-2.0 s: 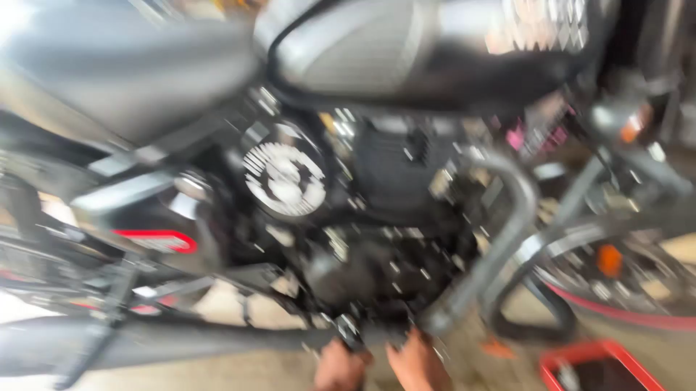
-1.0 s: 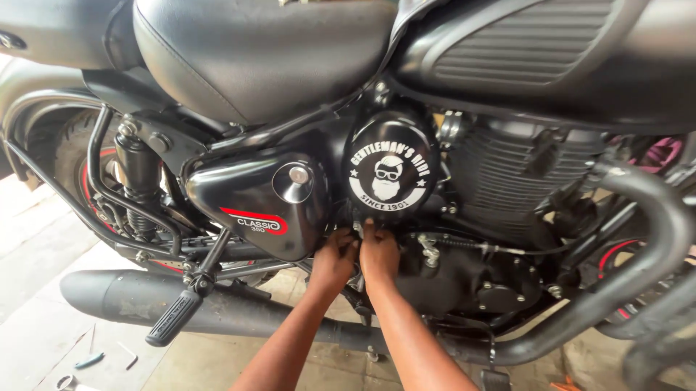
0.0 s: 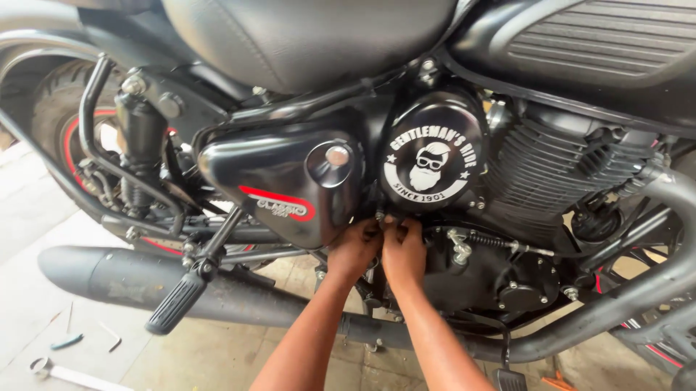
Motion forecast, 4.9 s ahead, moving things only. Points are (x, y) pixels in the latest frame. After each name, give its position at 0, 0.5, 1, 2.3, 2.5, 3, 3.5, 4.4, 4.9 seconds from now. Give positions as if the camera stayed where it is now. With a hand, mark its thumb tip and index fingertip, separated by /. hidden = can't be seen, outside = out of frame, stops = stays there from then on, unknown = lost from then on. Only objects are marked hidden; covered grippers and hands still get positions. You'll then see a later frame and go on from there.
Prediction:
left hand: (383, 233)/(376, 220) (385, 231)/(377, 220) (382, 230)/(377, 222) (384, 217)/(377, 204) (383, 216)/(377, 202) (382, 218)/(377, 200) (382, 222)/(378, 207) (382, 230)/(379, 223) (385, 231)/(381, 229)

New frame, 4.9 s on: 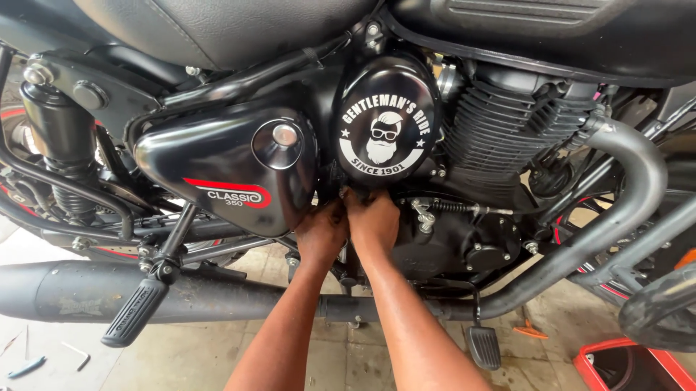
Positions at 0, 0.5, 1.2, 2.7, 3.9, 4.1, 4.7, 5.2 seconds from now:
right hand: (344, 190)/(366, 200) (342, 189)/(368, 196) (346, 192)/(366, 201) (345, 191)/(364, 205) (347, 186)/(367, 194) (347, 193)/(373, 189) (382, 201)/(376, 193) (370, 197)/(370, 194)

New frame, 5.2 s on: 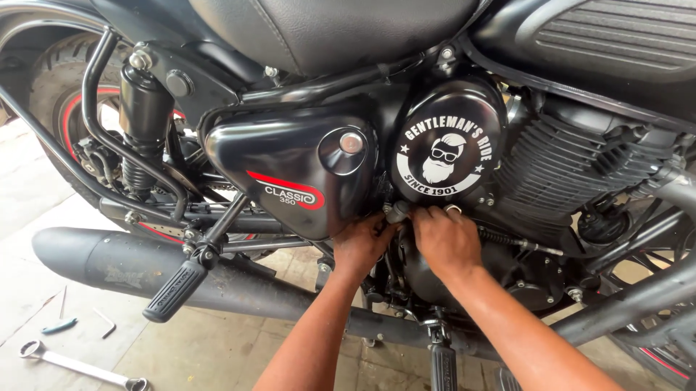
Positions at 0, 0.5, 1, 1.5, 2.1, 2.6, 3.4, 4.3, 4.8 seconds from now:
small black rubber diaphragm: (401, 209) (400, 209) (400, 208) (400, 208) (400, 205) (410, 211) (425, 220) (482, 349) (494, 374)
translucent brake fluid reservoir: (396, 215) (395, 216) (394, 215) (394, 216) (394, 213) (392, 215) (399, 214) (406, 211) (428, 225)
left hand: (400, 226)/(386, 220) (399, 226)/(385, 223) (398, 226)/(383, 224) (399, 226)/(385, 223) (398, 225)/(383, 221) (397, 226)/(387, 216) (400, 230)/(387, 220) (402, 232)/(388, 217) (442, 341)/(435, 298)
right hand: (419, 217)/(418, 215) (413, 216)/(421, 219) (421, 224)/(418, 218) (415, 217)/(422, 221) (411, 216)/(420, 215) (396, 201)/(412, 210) (417, 222)/(425, 223) (500, 350)/(482, 350) (511, 383)/outside

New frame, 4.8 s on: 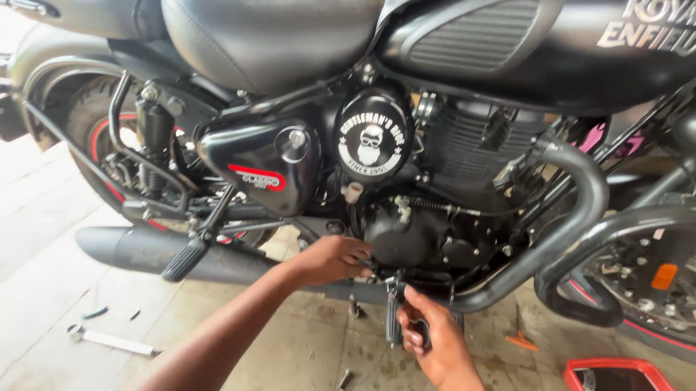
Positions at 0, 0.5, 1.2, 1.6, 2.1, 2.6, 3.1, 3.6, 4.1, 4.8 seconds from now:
black round reservoir cap: (420, 332) (419, 352) hidden hidden (429, 342) hidden hidden hidden hidden hidden
small black rubber diaphragm: (401, 291) (404, 311) (400, 305) (404, 309) (410, 304) (407, 301) (404, 297) (401, 294) (406, 299) (400, 278)
left hand: (366, 273)/(367, 248) (397, 321)/(408, 298) (402, 326)/(401, 301) (405, 325)/(401, 303) (410, 306)/(407, 299) (383, 264)/(386, 272) (377, 269)/(376, 288) (400, 288)/(399, 295) (399, 297)/(408, 294) (408, 284)/(405, 289)
right hand: (410, 294)/(405, 306) (419, 312)/(404, 313) (406, 308)/(406, 306) (413, 315)/(407, 316) (426, 306)/(418, 310) outside outside (403, 309)/(401, 305) (420, 308)/(410, 305) (402, 289)/(407, 278)

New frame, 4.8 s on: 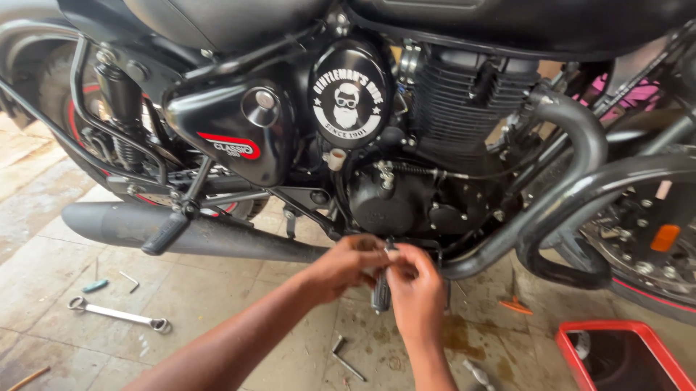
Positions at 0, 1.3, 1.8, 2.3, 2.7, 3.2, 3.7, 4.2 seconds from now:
small black rubber diaphragm: (389, 250) (364, 241) (365, 251) (368, 256) (371, 246) (375, 251) (384, 260) (394, 262)
left hand: (397, 256)/(395, 261) (367, 253)/(368, 243) (364, 262)/(365, 255) (365, 264)/(363, 260) (366, 246)/(366, 244) (372, 251)/(369, 247) (380, 266)/(369, 269) (385, 251)/(372, 262)
right hand: (391, 261)/(397, 249) (383, 250)/(382, 249) (377, 257)/(378, 254) (370, 262)/(372, 265) (384, 257)/(380, 258) (381, 256)/(380, 250) (394, 251)/(387, 255) (404, 246)/(392, 250)

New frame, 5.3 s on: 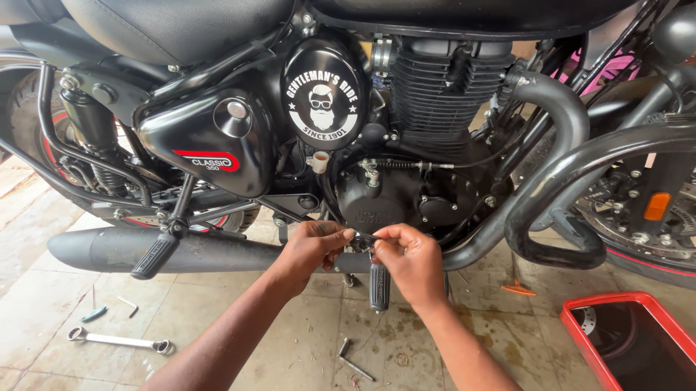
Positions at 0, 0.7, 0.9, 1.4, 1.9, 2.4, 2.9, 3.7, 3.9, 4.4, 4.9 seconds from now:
small black rubber diaphragm: (362, 241) (356, 253) (355, 256) (372, 263) (381, 257) (381, 250) (370, 246) (364, 249) (361, 249) (360, 237) (365, 241)
left hand: (350, 232)/(343, 248) (342, 244)/(349, 250) (344, 249)/(349, 256) (356, 260)/(354, 270) (367, 256)/(369, 268) (367, 255)/(375, 266) (353, 237)/(363, 247) (363, 271)/(365, 250) (363, 267)/(360, 250) (357, 237)/(354, 230) (361, 251)/(356, 242)
right hand: (378, 243)/(374, 238) (375, 249)/(360, 246) (369, 258)/(367, 258) (379, 252)/(375, 253) (385, 245)/(379, 247) (389, 242)/(382, 245) (387, 241)/(381, 247) (383, 242)/(375, 247) (378, 246)/(371, 253) (374, 241)/(366, 244) (380, 238)/(373, 247)

